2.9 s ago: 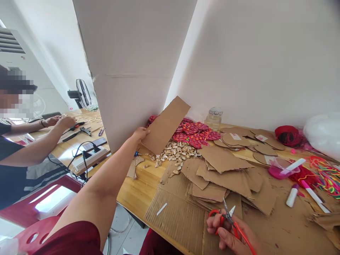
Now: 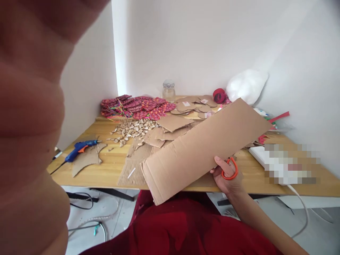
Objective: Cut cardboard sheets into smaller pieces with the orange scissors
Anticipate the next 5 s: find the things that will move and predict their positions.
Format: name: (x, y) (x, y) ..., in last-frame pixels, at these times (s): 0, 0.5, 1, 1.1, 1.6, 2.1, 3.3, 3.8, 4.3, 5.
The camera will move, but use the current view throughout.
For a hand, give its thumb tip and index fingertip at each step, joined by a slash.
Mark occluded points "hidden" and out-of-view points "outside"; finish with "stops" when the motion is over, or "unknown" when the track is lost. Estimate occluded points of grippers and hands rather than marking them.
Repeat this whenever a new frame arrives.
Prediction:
long brown cardboard strip: (205, 147) (206, 148) (212, 147) (218, 146) (218, 146) (213, 149) (222, 151) (223, 151) (229, 151) (220, 152)
orange-handled scissors: (228, 167) (229, 168) (233, 169) (236, 172) (240, 175) (238, 173) (244, 180) (250, 188) (250, 187) (243, 186)
right hand: (215, 158)/(216, 152) (215, 158)/(217, 152) (220, 158)/(224, 155) (222, 159)/(228, 157) (225, 161)/(230, 157) (224, 161)/(231, 155) (227, 166)/(232, 162) (230, 170)/(236, 164) (231, 168)/(238, 166) (225, 168)/(230, 167)

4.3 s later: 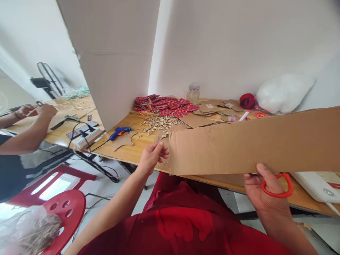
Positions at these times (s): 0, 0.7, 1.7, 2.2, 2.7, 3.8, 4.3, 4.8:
long brown cardboard strip: (254, 145) (244, 146) (198, 131) (196, 127) (195, 131) (192, 133) (197, 131) (213, 128)
orange-handled scissors: (274, 183) (266, 181) (223, 188) (229, 184) (224, 186) (212, 195) (210, 191) (204, 177)
left hand: (166, 142)/(166, 149) (180, 164)/(178, 157) (159, 151)/(157, 144) (156, 150)/(154, 143) (159, 152)/(158, 147) (158, 154)/(157, 150) (161, 152)/(160, 147) (161, 151)/(160, 142)
right hand: (254, 163)/(262, 164) (248, 161)/(253, 163) (210, 182)/(216, 188) (215, 177)/(218, 185) (213, 181)/(219, 188) (209, 201)/(211, 198) (203, 194)/(212, 197) (194, 177)/(197, 181)

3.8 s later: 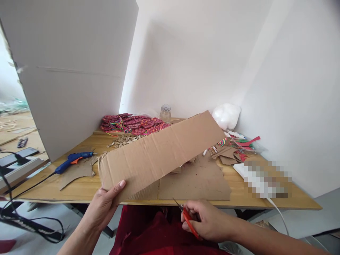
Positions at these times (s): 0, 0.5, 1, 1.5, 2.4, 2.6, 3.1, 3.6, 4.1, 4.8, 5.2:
long brown cardboard strip: (165, 152) (169, 150) (182, 146) (185, 147) (191, 148) (192, 148) (191, 153) (191, 154) (194, 157) (198, 159) (202, 164)
orange-handled scissors: (188, 219) (185, 215) (178, 200) (184, 195) (185, 199) (185, 199) (188, 201) (188, 202) (187, 204) (187, 204) (191, 207)
left hand: (127, 182)/(127, 176) (131, 179)/(130, 172) (130, 178)/(131, 166) (130, 180)/(132, 168) (134, 183)/(134, 169) (134, 183)/(133, 169) (135, 183)/(135, 171) (135, 184)/(135, 173) (137, 187)/(137, 174) (139, 192)/(138, 180) (145, 194)/(142, 181)
right hand: (186, 228)/(187, 224) (179, 221)/(188, 222) (168, 203)/(172, 206) (174, 196)/(178, 203) (176, 197)/(185, 206) (176, 198)/(185, 206) (177, 198)/(188, 208) (177, 204)/(188, 211) (174, 201)/(186, 213) (170, 201)/(181, 213) (172, 198)/(186, 218)

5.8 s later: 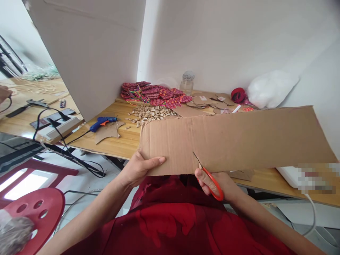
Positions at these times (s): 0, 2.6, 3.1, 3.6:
long brown cardboard strip: (231, 142) (239, 149) (233, 148) (246, 150)
orange-handled scissors: (209, 177) (209, 168) (205, 167) (212, 169)
right hand: (194, 168)/(204, 189) (199, 156)/(202, 177) (197, 155)/(202, 176) (200, 157)/(203, 176)

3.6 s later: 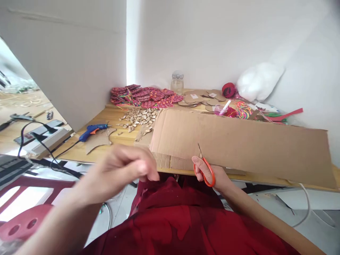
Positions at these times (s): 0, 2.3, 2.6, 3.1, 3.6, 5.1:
long brown cardboard strip: (236, 145) (230, 144) (231, 144) (233, 149) (197, 133) (199, 135)
orange-handled scissors: (206, 168) (198, 173) (198, 173) (195, 173) (199, 178) (187, 163)
left hand: (143, 154)/(148, 158) (174, 152)/(164, 137) (174, 151)/(165, 137) (178, 148)/(172, 138) (162, 140)/(159, 134) (161, 145)/(161, 139)
right hand: (193, 157)/(198, 176) (186, 161)/(192, 182) (187, 160)/(191, 181) (183, 163)/(191, 185) (187, 169)/(189, 188) (175, 151)/(181, 171)

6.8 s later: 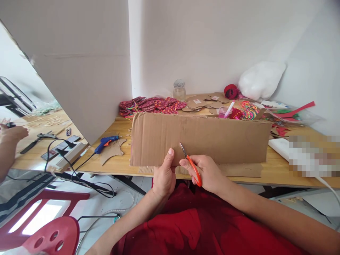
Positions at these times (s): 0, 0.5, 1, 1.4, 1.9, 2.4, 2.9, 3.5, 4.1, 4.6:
long brown cardboard strip: (200, 140) (203, 141) (203, 141) (203, 141) (205, 144) (204, 144) (206, 146) (212, 147) (209, 146) (209, 146)
orange-handled scissors: (191, 166) (197, 168) (197, 166) (195, 163) (195, 163) (192, 163) (199, 165) (200, 163) (196, 163) (196, 163)
left hand: (172, 149)/(163, 142) (171, 150)/(164, 142) (173, 151)/(164, 142) (175, 151)/(165, 143) (176, 151)/(164, 142) (175, 151)/(164, 143) (174, 151)/(165, 143) (177, 154)/(165, 143) (176, 154)/(165, 142) (168, 150)/(160, 142)
right hand: (179, 161)/(193, 175) (185, 158)/(195, 179) (183, 156)/(195, 176) (183, 152)/(193, 172) (182, 152)/(193, 173) (178, 158)/(193, 171) (186, 152)/(196, 177) (186, 152)/(195, 174) (180, 155)/(195, 170) (182, 155)/(195, 171)

